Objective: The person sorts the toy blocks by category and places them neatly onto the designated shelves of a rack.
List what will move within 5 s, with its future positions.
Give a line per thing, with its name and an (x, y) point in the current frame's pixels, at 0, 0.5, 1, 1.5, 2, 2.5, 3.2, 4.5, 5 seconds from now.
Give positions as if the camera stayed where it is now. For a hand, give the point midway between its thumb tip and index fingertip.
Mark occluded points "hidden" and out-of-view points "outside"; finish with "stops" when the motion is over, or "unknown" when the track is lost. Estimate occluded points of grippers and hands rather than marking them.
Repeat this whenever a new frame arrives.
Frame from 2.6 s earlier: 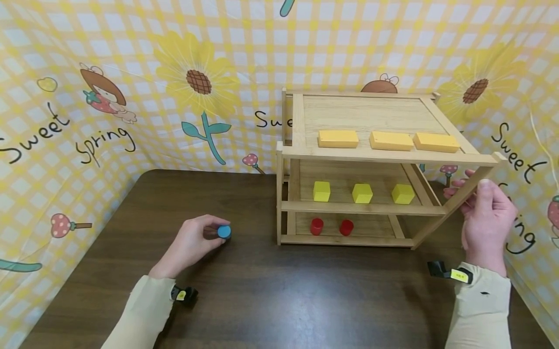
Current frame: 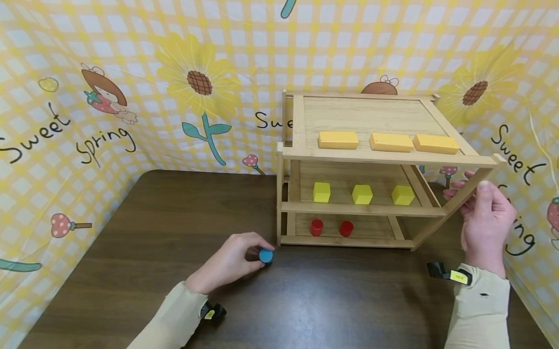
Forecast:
blue cylinder block: (266, 256) (280, 265) (301, 274) (320, 268) (333, 260) (344, 253) (357, 244) (377, 232) (380, 228)
left hand: (260, 257) (275, 265) (296, 273) (315, 267) (328, 260) (337, 253) (351, 244) (371, 233) (372, 229)

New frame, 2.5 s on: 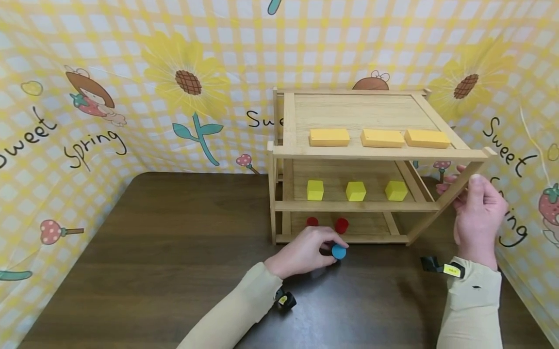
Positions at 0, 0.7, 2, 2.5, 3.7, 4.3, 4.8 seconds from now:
blue cylinder block: (339, 251) (352, 241) (372, 229) (375, 225) (379, 225) stops
left hand: (333, 251) (345, 241) (365, 230) (367, 225) (375, 225) (374, 237) (348, 252)

